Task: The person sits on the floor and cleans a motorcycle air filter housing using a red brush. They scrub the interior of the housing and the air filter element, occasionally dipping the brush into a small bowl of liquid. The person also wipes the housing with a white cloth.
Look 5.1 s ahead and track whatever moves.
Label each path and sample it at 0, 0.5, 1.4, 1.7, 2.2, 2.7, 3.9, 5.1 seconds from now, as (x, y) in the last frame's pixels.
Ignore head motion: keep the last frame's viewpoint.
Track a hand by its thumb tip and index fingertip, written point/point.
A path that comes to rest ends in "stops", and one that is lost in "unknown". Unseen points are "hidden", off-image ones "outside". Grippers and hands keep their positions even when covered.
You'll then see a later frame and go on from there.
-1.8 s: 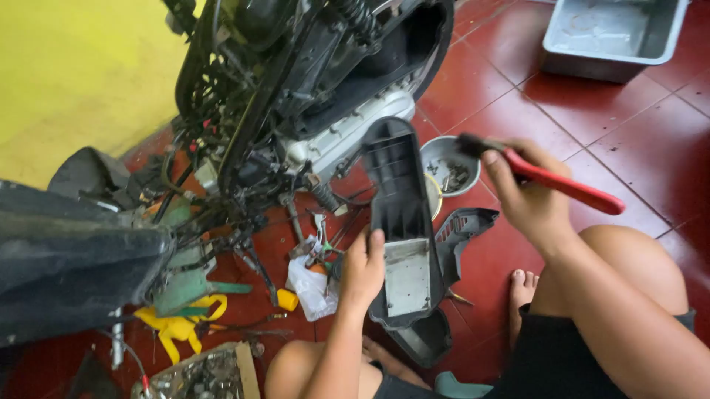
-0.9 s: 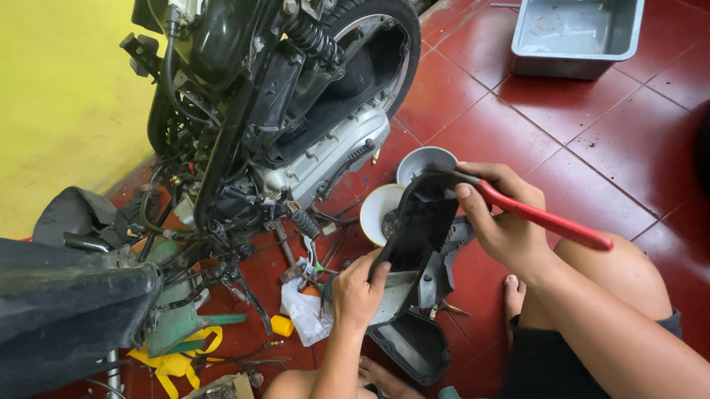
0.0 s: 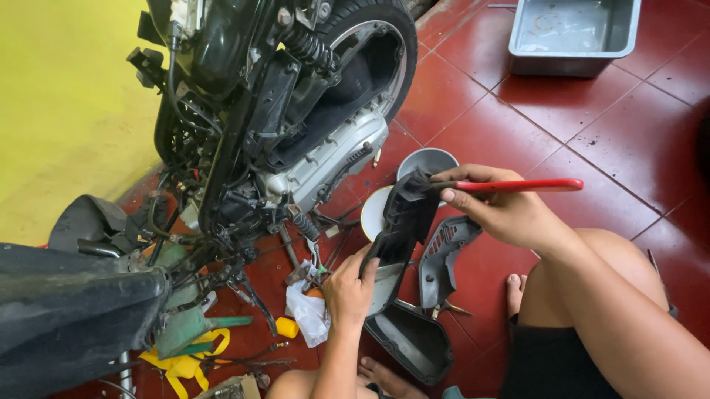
black air filter panel: (399, 235) (398, 238) (365, 240) (310, 242) (317, 237) (276, 243) (234, 281) (385, 226)
red-handled brush: (499, 186) (506, 192) (417, 244) (407, 279) (425, 265) (404, 281) (402, 281) (415, 254)
left hand: (377, 259)/(372, 245) (376, 261)/(374, 246) (345, 254)/(353, 253) (292, 258)/(301, 248) (302, 256)/(322, 254) (268, 273)/(284, 259) (230, 298)/(243, 293) (371, 251)/(341, 222)
right hand: (447, 197)/(436, 183) (444, 191)/(436, 175) (394, 257)/(400, 239) (397, 291)/(404, 278) (383, 266)/(390, 253) (394, 295)/(394, 282) (388, 292)/(392, 274) (390, 255)/(380, 240)

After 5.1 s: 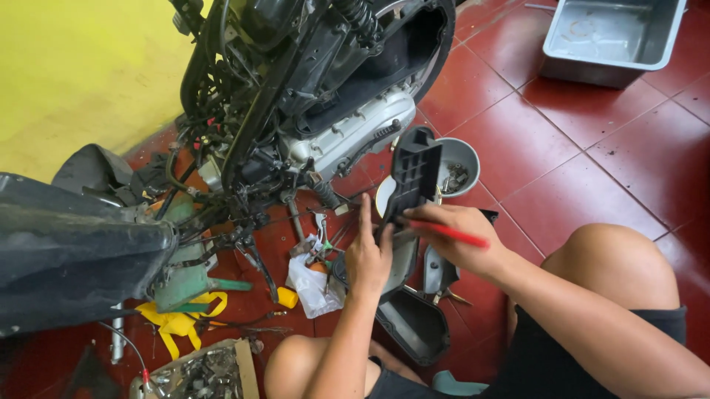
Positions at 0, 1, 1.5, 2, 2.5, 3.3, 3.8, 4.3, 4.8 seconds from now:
black air filter panel: (408, 205) (427, 241) (416, 228) (431, 236) (396, 228) (415, 237) (405, 232) (412, 240) (412, 247)
red-handled brush: (442, 231) (441, 190) (429, 201) (452, 190) (470, 194) (480, 193) (490, 175) (481, 183) (503, 170)
left hand: (391, 228)/(365, 197) (399, 230)/(414, 214) (373, 237)/(338, 211) (340, 220)/(344, 222) (315, 231)/(314, 226) (374, 230)/(365, 213) (344, 225)/(332, 217) (362, 232)/(354, 214) (362, 232)/(356, 214)
right hand: (416, 230)/(408, 214) (428, 221)/(438, 226) (429, 216)/(429, 204) (443, 215)/(455, 210) (445, 224)/(447, 218) (432, 192)/(430, 177) (446, 168)/(445, 155) (442, 173)/(438, 161) (460, 160)/(460, 148)

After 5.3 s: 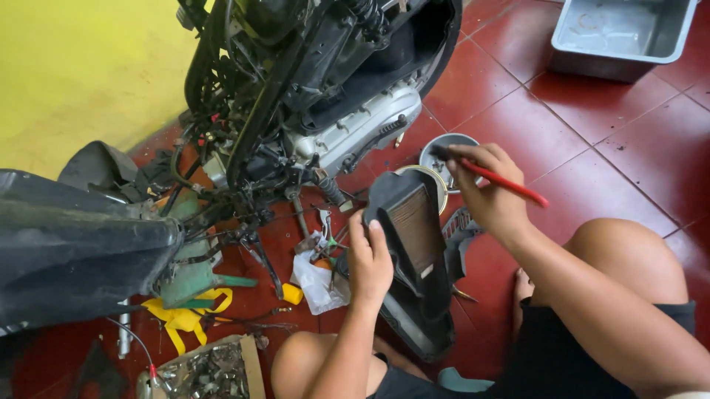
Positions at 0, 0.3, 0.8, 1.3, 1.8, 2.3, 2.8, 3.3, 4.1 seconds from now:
red-handled brush: (490, 176) (458, 229) (502, 158) (471, 201) (445, 239) (462, 230) (473, 229) (474, 220) (471, 219)
left hand: (372, 220)/(372, 209) (381, 219)/(380, 205) (374, 223)/(368, 207) (391, 228)/(388, 211) (398, 230)/(397, 214) (397, 229)/(395, 212) (398, 229)/(397, 212) (398, 233)/(398, 217) (388, 227)/(385, 210)
right hand: (452, 163)/(448, 151) (416, 224)/(406, 208) (466, 152)/(461, 137) (438, 189)/(433, 173) (421, 214)/(409, 200) (430, 210)/(416, 194) (435, 214)/(420, 194) stops

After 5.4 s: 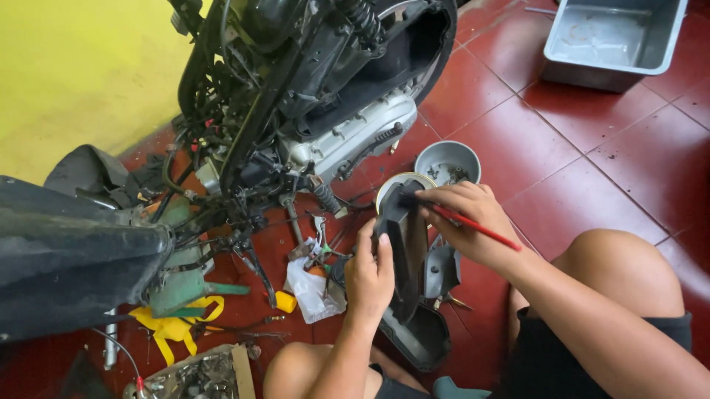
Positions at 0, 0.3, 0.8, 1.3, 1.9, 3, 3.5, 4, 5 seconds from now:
black air filter panel: (404, 249) (406, 252) (408, 256) (416, 255) (406, 240) (335, 221) (400, 213) (379, 216) (365, 245)
red-handled brush: (460, 219) (462, 219) (464, 226) (465, 244) (500, 191) (438, 248) (430, 267) (433, 254) (462, 240)
left hand: (384, 238)/(379, 219) (386, 240)/(382, 221) (389, 245)/(384, 224) (390, 246)/(388, 226) (352, 234)/(346, 218) (257, 234)/(246, 239) (349, 230)/(327, 226) (327, 243)/(302, 244) (276, 243)/(255, 246)
right hand: (422, 212)/(419, 195) (424, 214)/(420, 196) (429, 223)/(419, 199) (421, 227)/(412, 204) (458, 179)/(454, 162) (428, 261)/(426, 256) (400, 256)/(385, 240) (409, 257)/(399, 244) (414, 237)/(410, 220)

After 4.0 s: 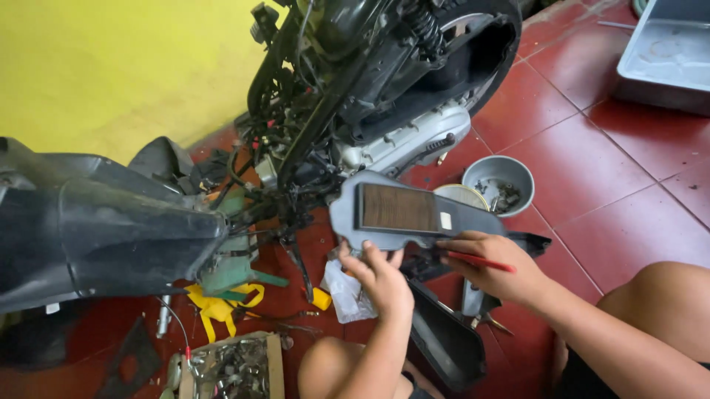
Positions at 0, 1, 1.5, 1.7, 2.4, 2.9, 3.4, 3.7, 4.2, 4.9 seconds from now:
black air filter panel: (419, 217) (404, 244) (396, 248) (422, 265) (419, 252) (364, 223) (397, 228) (440, 250) (471, 208) (438, 232)
red-handled brush: (472, 259) (504, 247) (500, 256) (521, 256) (489, 252) (469, 254) (515, 192) (505, 182) (518, 190) (504, 203)
left hand: (367, 238)/(342, 238) (321, 233)/(299, 234) (330, 225)/(319, 214) (374, 230)/(373, 216) (347, 229)/(337, 220) (287, 233)/(277, 246) (348, 207)/(338, 202) (390, 213)/(397, 203) (410, 223)/(403, 202) (468, 262)/(396, 201)
right hand: (446, 259)/(437, 246) (455, 240)/(452, 222) (449, 248)/(443, 236) (465, 239)/(459, 226) (449, 244)/(442, 230) (453, 258)/(448, 249) (482, 199)/(479, 197) (485, 202)/(485, 225) (499, 204)/(520, 212) (470, 229)/(483, 252)

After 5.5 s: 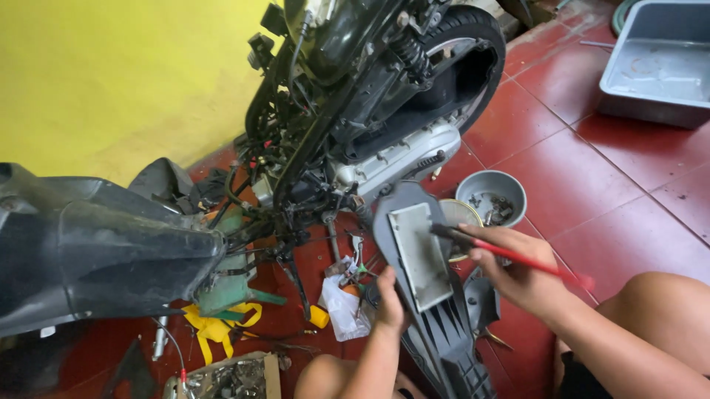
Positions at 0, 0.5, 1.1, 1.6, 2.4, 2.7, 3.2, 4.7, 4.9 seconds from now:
black air filter panel: (430, 290) (442, 286) (437, 263) (433, 273) (416, 282) (433, 291) (421, 290) (400, 286) (398, 283)
red-handled brush: (510, 255) (519, 242) (535, 216) (529, 255) (471, 287) (504, 255) (487, 260) (508, 255) (503, 258)
left hand: (391, 272)/(408, 248) (438, 291)/(419, 227) (455, 289)/(412, 221) (436, 295)/(404, 227) (376, 275)/(379, 244) (411, 297)/(404, 237) (387, 302)/(379, 259) (318, 261)/(339, 232) (316, 263)/(337, 228)
right hand: (471, 256)/(464, 225) (477, 256)/(466, 242) (487, 220)/(485, 220) (484, 260)/(464, 236) (449, 304)/(442, 293) (465, 268)/(454, 250) (452, 269)/(450, 259) (465, 262)/(454, 253) (462, 266)/(459, 265)

